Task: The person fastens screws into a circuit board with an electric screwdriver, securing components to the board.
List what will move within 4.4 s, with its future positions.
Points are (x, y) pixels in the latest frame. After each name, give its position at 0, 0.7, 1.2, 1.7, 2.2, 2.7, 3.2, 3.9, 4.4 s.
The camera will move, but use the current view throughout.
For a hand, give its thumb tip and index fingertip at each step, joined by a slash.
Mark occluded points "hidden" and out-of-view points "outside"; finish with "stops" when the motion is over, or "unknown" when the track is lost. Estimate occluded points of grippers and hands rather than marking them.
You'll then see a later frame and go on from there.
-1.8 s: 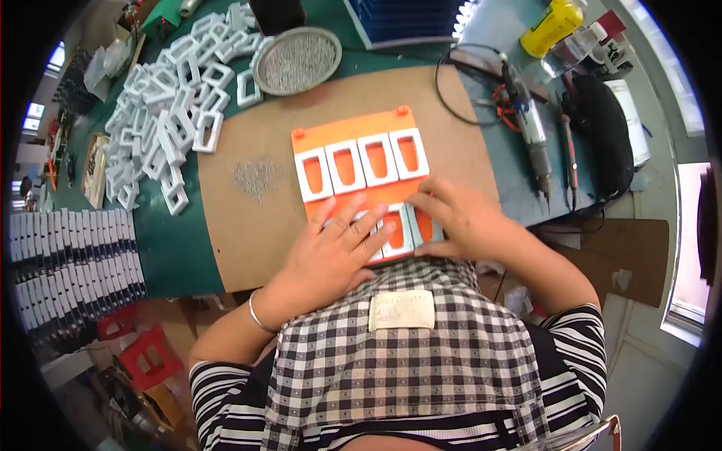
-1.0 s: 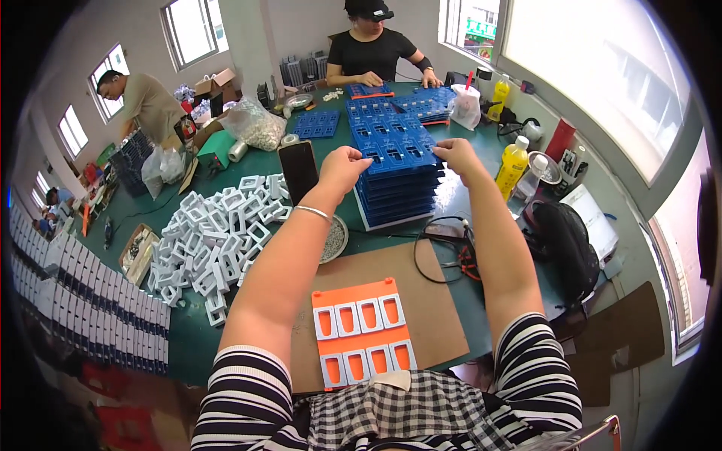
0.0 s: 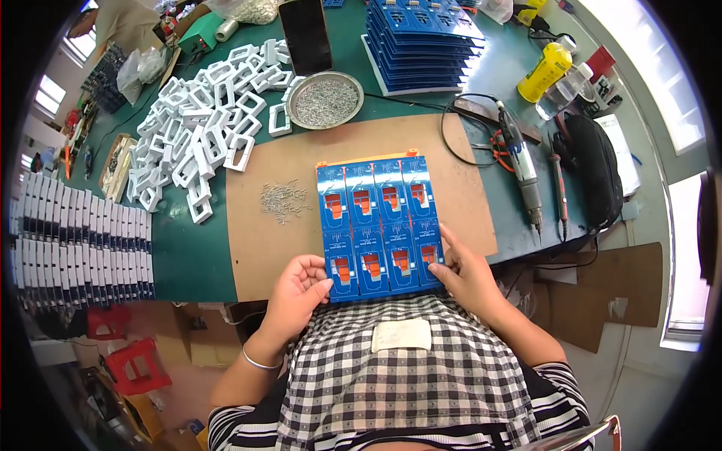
grey and black electric screwdriver: (519, 161) (519, 161) (519, 161) (519, 161) (517, 152) (559, 151) (528, 150) (531, 156) (548, 156)
left hand: (328, 282)/(325, 263) (341, 301)/(337, 257) (342, 300)/(339, 258) (344, 303)/(340, 259) (264, 217)/(259, 188) (259, 204)/(262, 196) (392, 209)/(398, 201) (410, 213)/(415, 206) (415, 216)/(421, 204)
right hand: (431, 270)/(441, 224) (429, 284)/(431, 232) (431, 288)/(431, 234) (435, 290)/(434, 237) (517, 185)/(537, 156) (559, 154)/(547, 136) (549, 140)/(520, 109) (545, 151)/(521, 120) (535, 165)/(526, 115)

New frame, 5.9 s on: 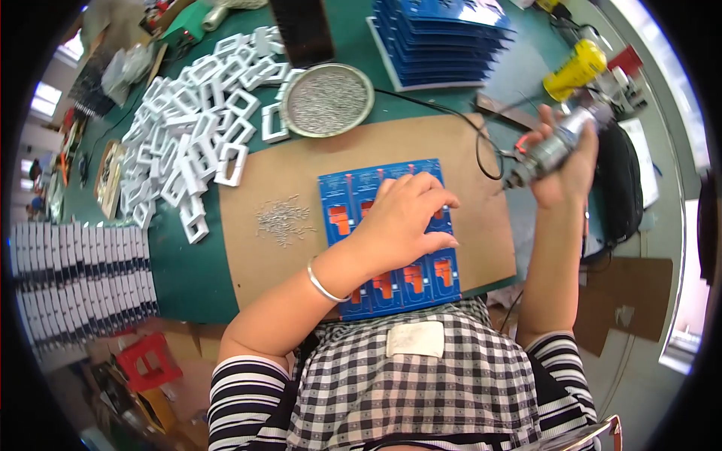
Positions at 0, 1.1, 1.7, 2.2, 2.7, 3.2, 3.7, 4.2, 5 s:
grey and black electric screwdriver: (558, 147) (510, 141) (518, 150) (510, 162) (458, 185) (435, 207) (386, 189) (552, 198) (597, 277)
left hand: (450, 243)/(451, 209) (282, 239)/(281, 231) (359, 246)/(361, 240) (356, 248)/(360, 244) (359, 245)/(360, 238) (351, 243)/(353, 233) (270, 241)/(272, 234) (285, 245)/(289, 239) (434, 289)/(444, 283)
right hand: (587, 121)/(560, 114) (548, 114)/(500, 88) (523, 143)/(510, 97) (503, 177)/(493, 107) (409, 225)/(423, 114) (351, 252)/(360, 154) (331, 257)/(344, 151) (579, 211)/(544, 117) (605, 297)/(603, 215)

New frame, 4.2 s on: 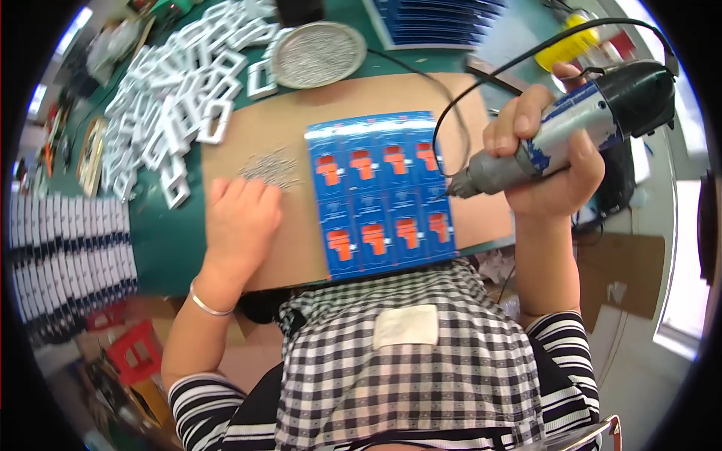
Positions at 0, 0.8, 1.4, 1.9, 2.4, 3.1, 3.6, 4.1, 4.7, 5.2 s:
grey and black electric screwdriver: (561, 132) (605, 228) (594, 253) (576, 255) (553, 169) (575, 194) (583, 208) (589, 243) (557, 267) (536, 167)
left hand: (270, 202)/(274, 195) (431, 248)/(441, 240) (437, 248)/(444, 241) (441, 261)/(451, 228) (444, 261)/(452, 228) (299, 182)/(303, 183) (412, 250)/(423, 246) (414, 254)/(422, 247) (342, 199)/(348, 189) (297, 172)/(298, 171)
right hand: (590, 142)/(546, 57) (615, 248)/(606, 168) (546, 274)/(559, 200) (494, 279)/(541, 201) (585, 143)/(563, 118) (593, 191)/(570, 135) (592, 210)/(576, 152) (543, 269)/(561, 174) (477, 289)/(526, 208) (525, 175)/(517, 122)

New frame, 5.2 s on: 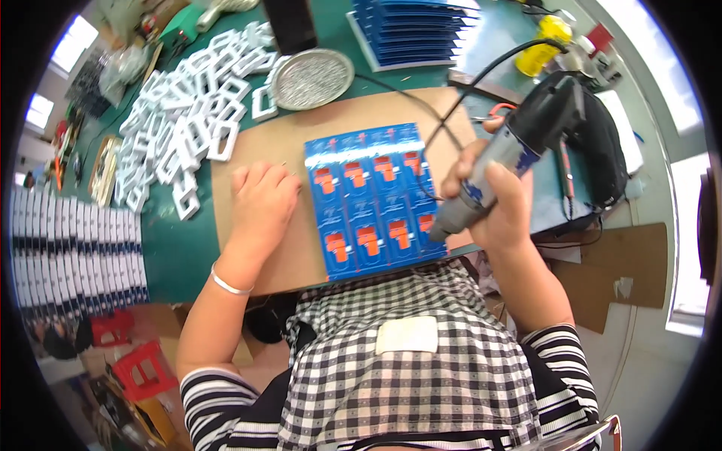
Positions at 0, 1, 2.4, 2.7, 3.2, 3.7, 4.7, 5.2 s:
grey and black electric screwdriver: (505, 158) (572, 184) (499, 130) (514, 123) (548, 147) (546, 159) (508, 156) (536, 155)
left hand: (294, 189)/(295, 187) (420, 214)/(423, 209) (281, 166)/(281, 163) (281, 166)/(282, 165) (400, 222)/(404, 215) (403, 223)/(404, 216) (276, 175)/(278, 170) (344, 217)/(350, 212)
right hand: (493, 164)/(486, 120) (540, 181)/(559, 139) (448, 166)/(463, 108) (512, 102)/(509, 98) (529, 145)/(528, 107) (502, 175)/(517, 113) (458, 179)/(480, 114) (534, 153)/(529, 111)

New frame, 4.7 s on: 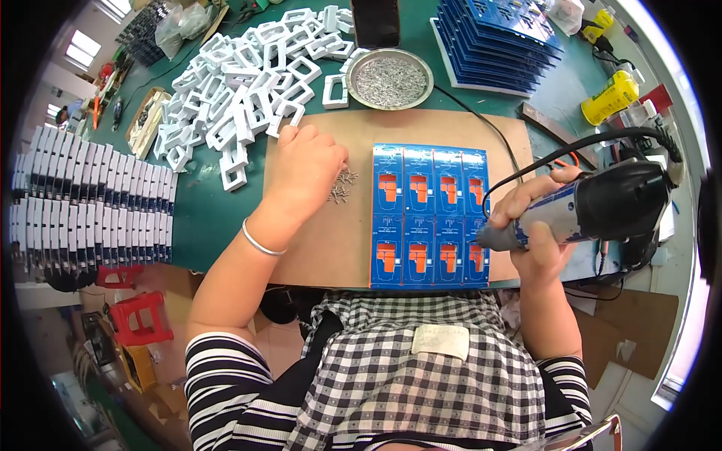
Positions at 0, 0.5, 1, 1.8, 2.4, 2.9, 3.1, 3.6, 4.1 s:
grey and black electric screwdriver: (573, 211) (594, 213) (601, 225) (577, 233) (564, 208) (583, 204) (598, 222) (587, 217) (585, 226)
left hand: (335, 165)/(338, 161) (399, 225)/(406, 221) (443, 241)/(449, 239) (446, 241)/(450, 235) (341, 164)/(343, 166) (344, 172)/(341, 175) (342, 177)/(343, 176) (419, 241)/(425, 236) (425, 240)/(430, 234)
right hand: (526, 221)/(556, 163) (594, 212)/(596, 169) (585, 230)/(593, 172) (511, 238)/(550, 180) (500, 221)/(541, 165) (548, 210)/(571, 157) (576, 224)/(589, 172) (566, 224)/(575, 171) (538, 232)/(566, 169)

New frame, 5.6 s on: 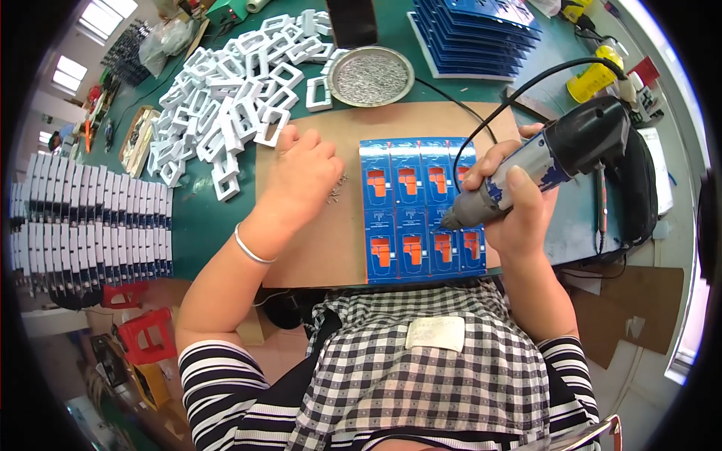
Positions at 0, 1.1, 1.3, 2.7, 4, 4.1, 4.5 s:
grey and black electric screwdriver: (536, 165) (571, 197) (568, 193) (575, 202) (497, 135) (512, 137) (678, 245)
left hand: (325, 171)/(327, 174) (319, 181)/(320, 177) (311, 184)/(312, 180) (408, 239)/(417, 229) (410, 239)/(412, 212) (416, 229)/(411, 191) (547, 129)/(549, 125)
right hand: (512, 171)/(520, 123) (546, 209)/(557, 148) (541, 205)/(554, 146) (537, 210)/(547, 146) (462, 158)/(466, 109) (483, 161)/(482, 110) (658, 278)/(656, 200)

